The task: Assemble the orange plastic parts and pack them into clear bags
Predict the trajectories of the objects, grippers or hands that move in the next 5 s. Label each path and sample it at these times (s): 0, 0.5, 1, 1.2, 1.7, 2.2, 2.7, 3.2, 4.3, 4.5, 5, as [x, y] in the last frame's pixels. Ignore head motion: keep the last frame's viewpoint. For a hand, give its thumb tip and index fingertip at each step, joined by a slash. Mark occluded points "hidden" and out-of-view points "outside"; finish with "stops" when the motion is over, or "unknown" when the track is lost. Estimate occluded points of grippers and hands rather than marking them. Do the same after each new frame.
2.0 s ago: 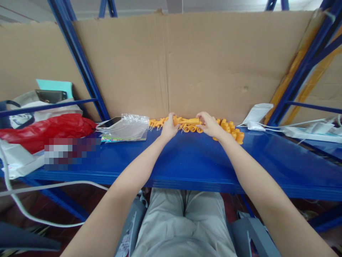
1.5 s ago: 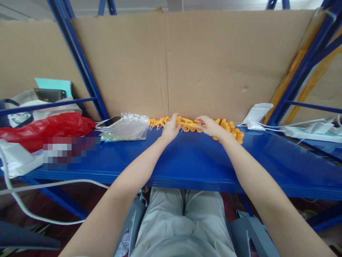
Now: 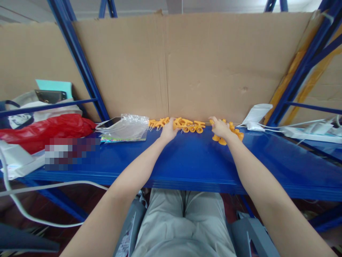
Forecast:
orange T-handle corkscrew: [176, 124] [177, 124] [178, 124] [179, 124] [182, 122] [185, 123] [177, 114] [178, 118] [182, 118] [180, 119] [177, 122]
orange plastic sleeve: [200, 129] [200, 129] [200, 129] [200, 129] [200, 129] [200, 129] [200, 129] [202, 130] [195, 119] [195, 120] [192, 123]
left hand: [178, 129]/[176, 120] [178, 129]/[177, 121] [179, 130]/[179, 121] [179, 129]/[181, 119] [187, 131]/[189, 125] [191, 134]/[194, 131] [183, 121]/[184, 121] [180, 125]/[182, 125] [180, 119]/[182, 115] [178, 121]/[181, 117] [177, 125]/[179, 120]
right hand: [213, 125]/[208, 119] [210, 129]/[210, 127] [204, 125]/[203, 126] [193, 130]/[193, 134] [190, 132]/[192, 135] [189, 131]/[192, 132] [198, 132]/[195, 126] [198, 133]/[200, 128] [198, 122]/[194, 117] [196, 120]/[195, 117] [193, 126]/[193, 120]

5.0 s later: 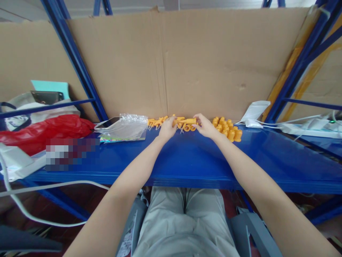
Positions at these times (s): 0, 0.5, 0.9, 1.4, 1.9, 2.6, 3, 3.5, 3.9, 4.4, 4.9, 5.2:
orange plastic sleeve: [191, 121] [190, 122] [190, 122] [190, 122] [190, 123] [201, 123] [206, 124] [205, 127] [205, 128] [207, 127] stops
right hand: [192, 124]/[191, 119] [192, 122]/[192, 121] [191, 123]/[194, 122] [192, 124]/[193, 120] [192, 123]/[192, 122] [200, 126]/[201, 123] [205, 125]/[204, 119] [206, 128]/[204, 125] [206, 127]/[204, 123] [205, 125]/[202, 120] [186, 131]/[191, 136] [187, 132]/[191, 135]

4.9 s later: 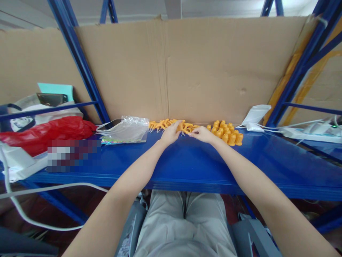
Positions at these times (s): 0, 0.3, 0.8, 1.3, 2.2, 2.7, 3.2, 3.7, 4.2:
orange T-handle corkscrew: [181, 126] [181, 125] [186, 122] [188, 122] [183, 118] [178, 122] [192, 124] [189, 117] [182, 117]
orange plastic sleeve: [194, 131] [194, 131] [194, 131] [194, 131] [194, 131] [196, 130] [200, 122] [196, 114] [195, 114]
left hand: [179, 131]/[183, 121] [182, 130]/[183, 122] [193, 136]/[190, 137] [193, 136]/[191, 136] [183, 127]/[183, 128] [185, 128]/[187, 127] [193, 129]/[198, 124] [193, 121]/[194, 115] [182, 120]/[183, 116]
right hand: [187, 134]/[192, 139] [187, 135]/[192, 138] [186, 131]/[191, 135] [188, 129]/[191, 134] [195, 136]/[192, 130] [196, 133]/[194, 129] [200, 125]/[197, 119] [198, 118]/[194, 112] [197, 113]/[197, 113]

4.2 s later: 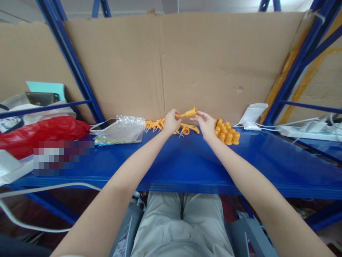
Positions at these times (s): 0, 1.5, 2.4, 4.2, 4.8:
orange T-handle corkscrew: [178, 116] [172, 122] [173, 122] hidden [171, 121]
orange plastic sleeve: [191, 113] [188, 124] stops
left hand: [179, 119]/[179, 115] [174, 127]/[172, 117] [175, 127]/[172, 118] unknown
right hand: [194, 113]/[193, 112] [190, 129]/[189, 122] [192, 126]/[187, 120] [189, 126]/[187, 120] [189, 126]/[190, 121]

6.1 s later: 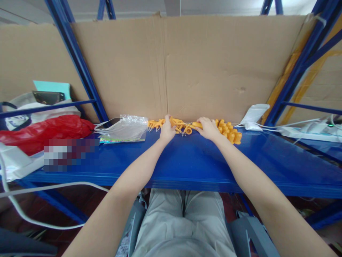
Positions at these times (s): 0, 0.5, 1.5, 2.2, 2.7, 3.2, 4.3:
orange T-handle corkscrew: [173, 121] [170, 121] [172, 122] [176, 123] [180, 124] [188, 120] [189, 118]
orange plastic sleeve: [198, 125] [202, 127] [207, 128] hidden hidden hidden hidden
left hand: [174, 126]/[173, 116] [172, 125]/[169, 116] [173, 126]/[170, 117] [176, 127]/[176, 118] [179, 128]/[183, 119] [192, 133]/[191, 131] [190, 128]/[190, 129]
right hand: [196, 127]/[196, 123] [200, 128]/[200, 123] [207, 128]/[208, 128] [198, 124]/[196, 123] [189, 134]/[189, 136] [187, 129]/[192, 130] [191, 125]/[188, 127]

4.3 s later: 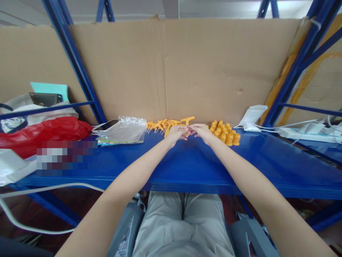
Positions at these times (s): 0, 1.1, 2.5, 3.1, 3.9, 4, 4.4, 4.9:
orange T-handle corkscrew: [188, 120] [177, 123] [182, 119] [175, 112] [183, 121] [183, 125] [185, 126] [177, 126]
orange plastic sleeve: [187, 132] [187, 132] [185, 126] [178, 118] [188, 128] [188, 129] [193, 126] [190, 125]
left hand: [189, 130]/[188, 130] [177, 127]/[177, 122] [181, 118]/[182, 117] [174, 108]/[173, 106] [185, 127]/[186, 125] [185, 129]/[186, 128] [185, 133]/[190, 124] [179, 129]/[179, 121]
right hand: [190, 126]/[187, 128] [206, 124]/[202, 125] [203, 126]/[199, 127] [197, 134]/[195, 132] [188, 132]/[182, 122] [188, 134]/[182, 127] [192, 130]/[188, 124] [192, 128]/[188, 122]

